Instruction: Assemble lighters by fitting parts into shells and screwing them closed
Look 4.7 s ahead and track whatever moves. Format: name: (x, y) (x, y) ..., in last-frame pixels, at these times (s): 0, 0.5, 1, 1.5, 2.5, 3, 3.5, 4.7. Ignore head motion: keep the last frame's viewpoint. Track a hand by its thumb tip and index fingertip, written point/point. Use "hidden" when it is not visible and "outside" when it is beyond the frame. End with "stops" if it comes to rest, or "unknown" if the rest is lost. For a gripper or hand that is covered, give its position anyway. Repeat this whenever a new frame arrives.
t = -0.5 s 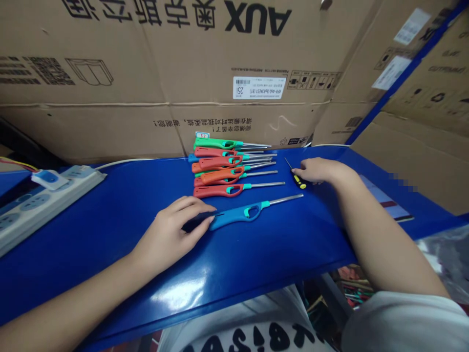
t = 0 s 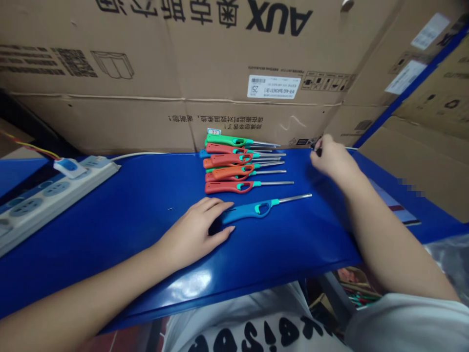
blue utility lighter: (260, 208) (257, 217) (253, 219) (265, 214) (265, 211) (265, 211) (265, 211) (255, 217)
black and yellow screwdriver: (317, 150) (195, 186) (176, 196) (260, 159) (262, 170) (260, 170) (264, 173) (245, 182)
tiny screw: (171, 207) (171, 207) (166, 211) (228, 188) (229, 206) (231, 211) (239, 227) hidden
left hand: (233, 227)/(235, 206) (234, 231)/(242, 214) (232, 230)/(240, 213) (244, 232)/(243, 208) (229, 211)/(230, 212) (232, 214)/(232, 219) (242, 232)/(242, 236) (238, 229)/(241, 211)
right hand: (312, 155)/(314, 148) (199, 181)/(203, 183) (183, 197)/(187, 195) (270, 133)/(265, 152) (272, 138)/(263, 165) (267, 150)/(264, 157) (255, 189)/(261, 138) (236, 202)/(243, 154)

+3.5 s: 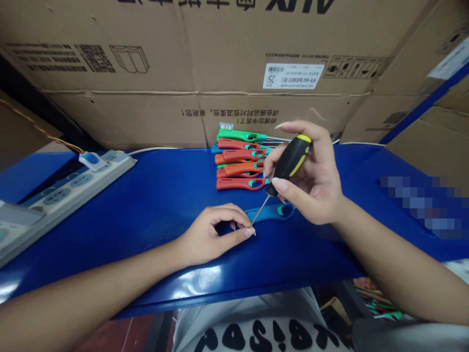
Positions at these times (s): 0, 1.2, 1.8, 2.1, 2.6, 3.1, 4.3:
blue utility lighter: (279, 210) (268, 215) (267, 216) (266, 217) (264, 218) (268, 216) (281, 213)
black and yellow screwdriver: (284, 170) (264, 178) (264, 180) (264, 182) (262, 185) (257, 178) (260, 181)
left hand: (254, 231)/(254, 235) (249, 227)/(253, 209) (248, 227)/(248, 215) (249, 227)/(249, 214) (249, 227)/(250, 214) (248, 226)/(248, 216) (253, 228)/(256, 221)
right hand: (273, 188)/(281, 131) (249, 200)/(261, 148) (251, 197)/(262, 153) (252, 198)/(261, 155) (248, 204)/(259, 160) (251, 197)/(244, 154) (242, 187)/(236, 164)

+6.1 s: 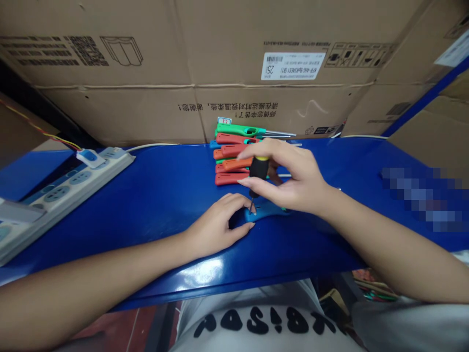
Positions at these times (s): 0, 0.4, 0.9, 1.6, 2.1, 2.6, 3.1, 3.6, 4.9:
black and yellow screwdriver: (257, 174) (263, 176) (258, 186) (264, 180) (261, 186) (258, 179) (253, 180) (259, 178) (259, 193)
right hand: (247, 181)/(239, 156) (247, 182)/(241, 160) (254, 177)/(240, 161) (242, 188)/(241, 169) (259, 174)/(240, 171) (258, 172)/(231, 152) (253, 174)/(229, 153) (249, 184)/(241, 166) (255, 186)/(241, 177)

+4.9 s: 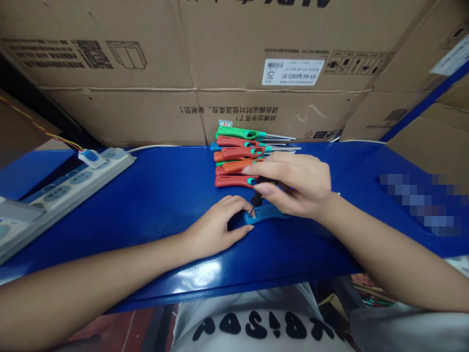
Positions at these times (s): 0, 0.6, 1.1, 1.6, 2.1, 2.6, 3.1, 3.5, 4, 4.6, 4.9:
blue utility lighter: (277, 212) (279, 211) (271, 214) (282, 211) (279, 207) (260, 137) (250, 134) (256, 144) (259, 151) (255, 156) (255, 156)
black and yellow screwdriver: (259, 196) (255, 184) (261, 181) (271, 173) (300, 159) (337, 137) (301, 158) (290, 164) (289, 167) (290, 175) (290, 176)
red utility lighter: (242, 181) (242, 181) (242, 181) (242, 181) (242, 181) (242, 181) (242, 181) (242, 181) (265, 186) (278, 200) (273, 201)
orange utility lighter: (234, 167) (234, 167) (234, 167) (234, 167) (234, 167) (234, 167) (234, 167) (234, 167) (262, 172) (277, 181) (266, 182)
green utility lighter: (249, 135) (249, 135) (249, 135) (249, 135) (249, 135) (249, 135) (249, 135) (249, 135) (262, 136) (251, 142) (251, 142)
left hand: (252, 226)/(255, 218) (254, 227)/(254, 219) (254, 227)/(254, 218) (246, 226)/(253, 210) (249, 216)/(258, 203) (237, 145)/(244, 136) (231, 138)/(235, 128) (247, 145)/(247, 133) (250, 158)/(251, 144) (260, 196)/(263, 173) (260, 207)/(253, 171)
right hand: (255, 189)/(241, 180) (261, 173)/(233, 162) (239, 188)/(242, 169) (253, 172)/(258, 176) (299, 163)/(297, 165) (326, 138)/(326, 142) (296, 160)/(293, 159) (280, 162)/(278, 154) (277, 163)/(274, 151) (274, 175)/(270, 170) (276, 175)/(274, 170)

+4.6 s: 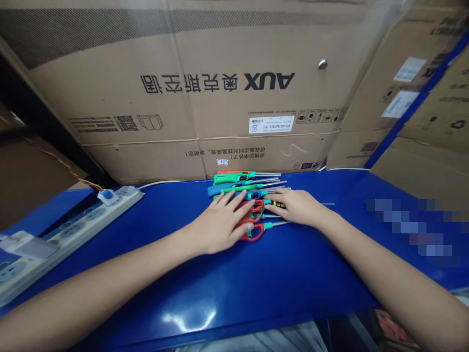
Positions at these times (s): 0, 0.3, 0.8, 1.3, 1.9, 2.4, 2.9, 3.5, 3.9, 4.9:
black and yellow screwdriver: (281, 204) (282, 205) (243, 192) (209, 207) (212, 208) (212, 208) (212, 208) (212, 211) stops
red utility lighter: (253, 231) (253, 231) (250, 233) (250, 238) (250, 238) (222, 248) (251, 236) (245, 240) (244, 240) (235, 243)
orange utility lighter: (254, 215) (250, 215) (240, 217) hidden hidden hidden hidden hidden hidden hidden
left hand: (252, 226)/(255, 204) (253, 237)/(247, 203) (229, 243)/(228, 228) (228, 249)/(227, 241) (228, 251)/(228, 239) (227, 248)/(229, 237) (228, 250)/(231, 235) (225, 248)/(227, 240) (225, 248)/(229, 237) (225, 250)/(228, 236)
right hand: (266, 206)/(263, 200) (268, 205)/(267, 200) (224, 192)/(247, 197) (196, 199)/(201, 205) (194, 200)/(205, 202) (200, 216)/(194, 212) (199, 209)/(202, 200) (201, 210)/(198, 202) (196, 215)/(203, 202) (194, 215)/(201, 203)

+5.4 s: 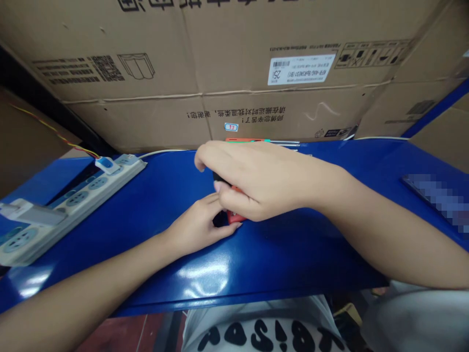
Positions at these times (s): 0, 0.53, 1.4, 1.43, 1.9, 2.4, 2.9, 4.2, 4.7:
black and yellow screwdriver: (220, 182) (217, 181) (222, 183) (223, 182) (223, 187) (222, 180) hidden (219, 183) (257, 162)
red utility lighter: (237, 218) (234, 219) (261, 212) (261, 211) (250, 214) (238, 217) (249, 215) (233, 220) (267, 206)
left hand: (237, 222)/(243, 206) (239, 224)/(242, 207) (236, 221)/(239, 209) (237, 222)/(240, 210) (237, 221)/(240, 211) (237, 222)/(240, 209) (237, 221)/(241, 210) (238, 220)/(240, 211) (236, 216)/(232, 218)
right hand: (209, 183)/(207, 173) (210, 186)/(204, 176) (208, 185)/(208, 169) (209, 184)/(208, 169) (207, 190)/(204, 175) (208, 183)/(205, 172) (208, 183)/(206, 174) (210, 193)/(205, 178) (246, 146)/(261, 154)

